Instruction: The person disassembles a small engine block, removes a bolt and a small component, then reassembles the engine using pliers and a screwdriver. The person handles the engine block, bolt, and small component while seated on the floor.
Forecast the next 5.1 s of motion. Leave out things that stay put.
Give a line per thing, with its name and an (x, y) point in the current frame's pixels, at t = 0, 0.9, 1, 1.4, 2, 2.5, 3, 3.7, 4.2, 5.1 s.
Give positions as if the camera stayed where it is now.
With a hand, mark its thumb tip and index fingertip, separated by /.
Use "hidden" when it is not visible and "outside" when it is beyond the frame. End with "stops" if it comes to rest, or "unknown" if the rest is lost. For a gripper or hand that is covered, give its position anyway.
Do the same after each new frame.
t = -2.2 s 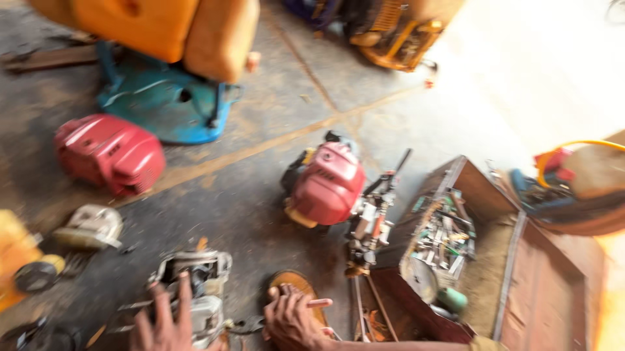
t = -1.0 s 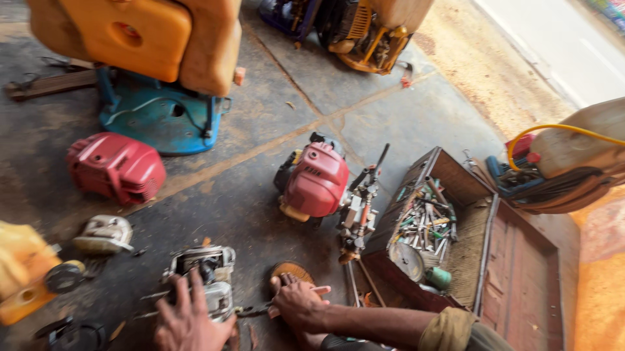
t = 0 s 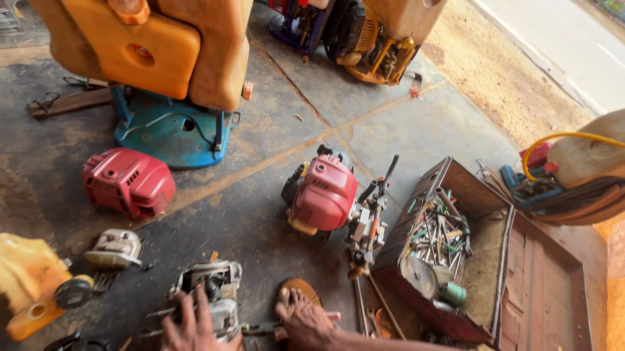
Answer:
small grey metal engine block: (209, 300) (227, 294) (225, 293) (218, 291) (223, 283) (221, 280) (218, 272) (210, 265) (219, 274) (223, 291)
pink-handled pliers: (285, 328) (365, 307) (375, 310) (368, 305) (327, 316) (327, 316) (328, 299) (317, 326) stops
teal T-handle screwdriver: hidden (370, 331) (370, 331) (370, 331) (370, 331) (370, 331) (370, 331) (356, 315) (346, 303) (305, 285)
left hand: (233, 331)/(198, 285) (255, 335)/(207, 274) (250, 338)/(203, 276) (243, 339)/(189, 283) (251, 326)/(189, 278) (240, 323)/(209, 262) (236, 307)/(202, 246) (225, 281)/(177, 235) (237, 299)/(196, 244) (247, 337)/(212, 273)
right hand: (276, 335)/(286, 304) (371, 319)/(367, 298) (377, 316)/(378, 295) (370, 317)/(380, 300) (287, 293)/(287, 283) (359, 271)/(359, 265) (364, 335)/(360, 307) (362, 314)/(363, 305) (344, 307)/(339, 294) (303, 285)/(299, 273)

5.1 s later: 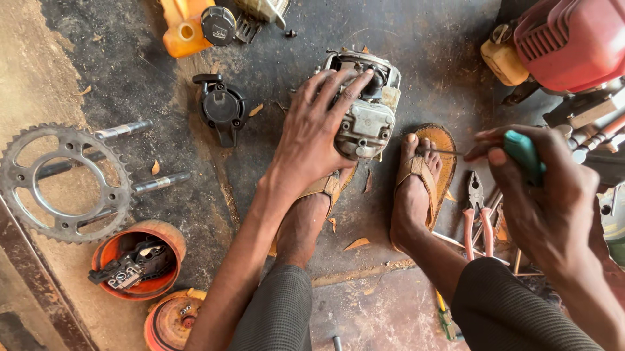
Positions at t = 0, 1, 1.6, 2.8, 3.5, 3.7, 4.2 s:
small grey metal engine block: (361, 105) (360, 104) (358, 100) (358, 98) (380, 96) (384, 93) (393, 88)
teal T-handle screwdriver: (498, 155) (436, 132) (409, 141) (375, 162) (418, 151) (458, 148) (515, 56)
left hand: (360, 167)/(365, 73) (366, 165)/(382, 95) (366, 159)/(380, 89) (380, 135)/(387, 108) (362, 128)/(408, 108) (371, 127)/(418, 96) (406, 119)/(438, 66)
right hand: (493, 154)/(497, 136) (435, 124)/(446, 108) (403, 159)/(419, 138) (386, 142)/(396, 153) (389, 168)/(406, 131) (453, 168)/(471, 111) (493, 150)/(475, 115)

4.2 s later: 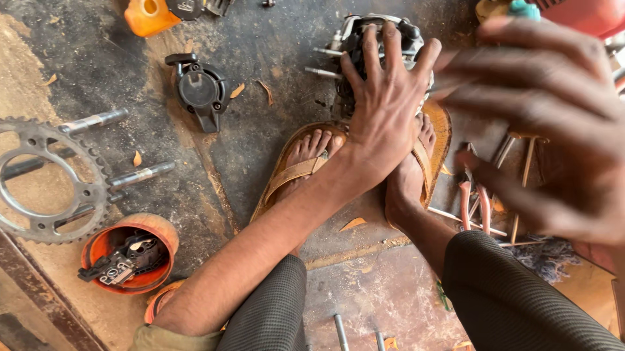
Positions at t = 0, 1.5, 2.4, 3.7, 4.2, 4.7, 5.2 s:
small grey metal engine block: (383, 63) (395, 78) (406, 77) (400, 79) stops
teal T-handle screwdriver: (513, 18) (537, 33) (540, 47) (530, 48) (535, 45) (528, 45) (509, 55)
left hand: (398, 97)/(430, 36) (458, 82)/(478, 30) (496, 72)/(473, 58) (456, 82)/(478, 62) (479, 85)/(503, 52) (476, 76)/(460, 69) (457, 82)/(478, 59)
right hand: (490, 129)/(468, 91) (486, 43)/(520, 13) (496, 54)/(531, 33) (490, 73)/(504, 38) (491, 63)/(510, 50) (475, 63)/(516, 45) (482, 74)/(494, 54)

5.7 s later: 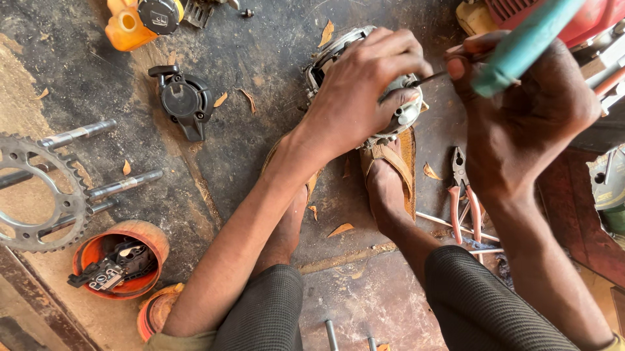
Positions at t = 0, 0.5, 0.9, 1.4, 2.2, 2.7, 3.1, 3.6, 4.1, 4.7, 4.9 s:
small grey metal engine block: (371, 86) (371, 87) (368, 89) (368, 89) (369, 83) (373, 82) (376, 82) (376, 81) (388, 66) stops
teal T-handle screwdriver: (503, 54) (524, 58) (524, 84) (454, 61) (406, 65) (419, 80) (426, 81) (389, 107) (423, 36) (457, 56) (446, 50)
small dark bolt: (411, 85) (412, 75) (364, 79) (306, 104) hidden hidden hidden hidden hidden hidden hidden
left hand: (419, 96)/(429, 70) (422, 83)/(414, 74) (379, 84)/(371, 78) (305, 95)/(308, 79) (395, 145)/(359, 30) (389, 137)/(363, 37) (393, 145)/(391, 52) (394, 135)/(400, 52) (414, 115)/(408, 25) (398, 119)/(399, 28) (396, 117)/(399, 26)
right hand: (459, 73)/(478, 46) (500, 62)/(525, 37) (512, 71)/(530, 49) (437, 86)/(468, 56) (423, 104)/(418, 57) (424, 58)/(432, 67) (424, 68)/(442, 72) (402, 82)/(404, 75) (395, 66)/outside (438, 22)/(432, 34) (448, 59)/(441, 64)

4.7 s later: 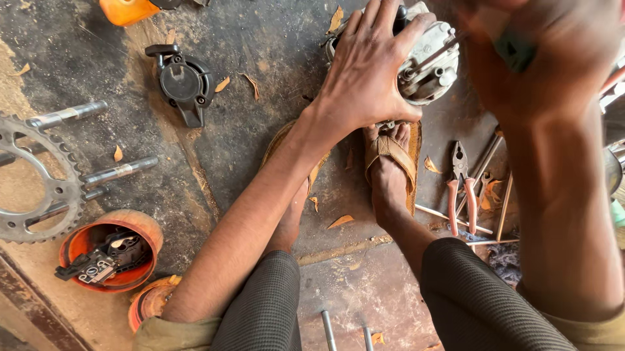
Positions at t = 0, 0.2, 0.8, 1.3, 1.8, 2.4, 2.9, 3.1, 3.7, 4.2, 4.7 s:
teal T-handle screwdriver: (498, 44) (491, 35) (500, 41) (491, 18) (471, 33) (481, 14) (475, 42) (480, 31) (489, 20) (463, 39) (484, 45)
right hand: (484, 6)/(472, 19) (494, 46)/(482, 51) outside/(497, 19) (526, 66)/(532, 15) (457, 39)/(456, 15) (468, 70)/(513, 5) (505, 60)/(514, 2) (478, 86)/(485, 22) (521, 55)/(494, 10) (461, 57)/(511, 9) (482, 31)/(485, 7)

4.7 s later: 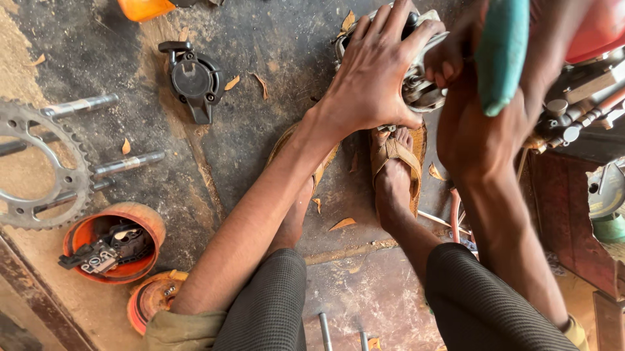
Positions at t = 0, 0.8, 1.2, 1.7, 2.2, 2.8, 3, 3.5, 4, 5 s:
teal T-handle screwdriver: (496, 55) (486, 52) (483, 56) (493, 22) (514, 36) (513, 47) (504, 49) (501, 51) (518, 57) (515, 56)
left hand: (414, 119)/(432, 21) (416, 124)/(437, 21) (413, 124)/(433, 23) (415, 122)/(436, 27) (436, 112)/(443, 21) (452, 79)/(446, 68) (453, 81)/(432, 70) (441, 82)/(447, 71) (446, 83)/(448, 63) (432, 96)/(431, 50)
right hand: (495, 41)/(499, 18) (476, 41)/(529, 3) (475, 68)/(584, 27) (492, 47)/outside (493, 53)/outside (472, 57)/(538, 8) (464, 56)/(508, 43) (470, 64)/(481, 35) (461, 64)/(480, 52) (443, 57)/(455, 51)

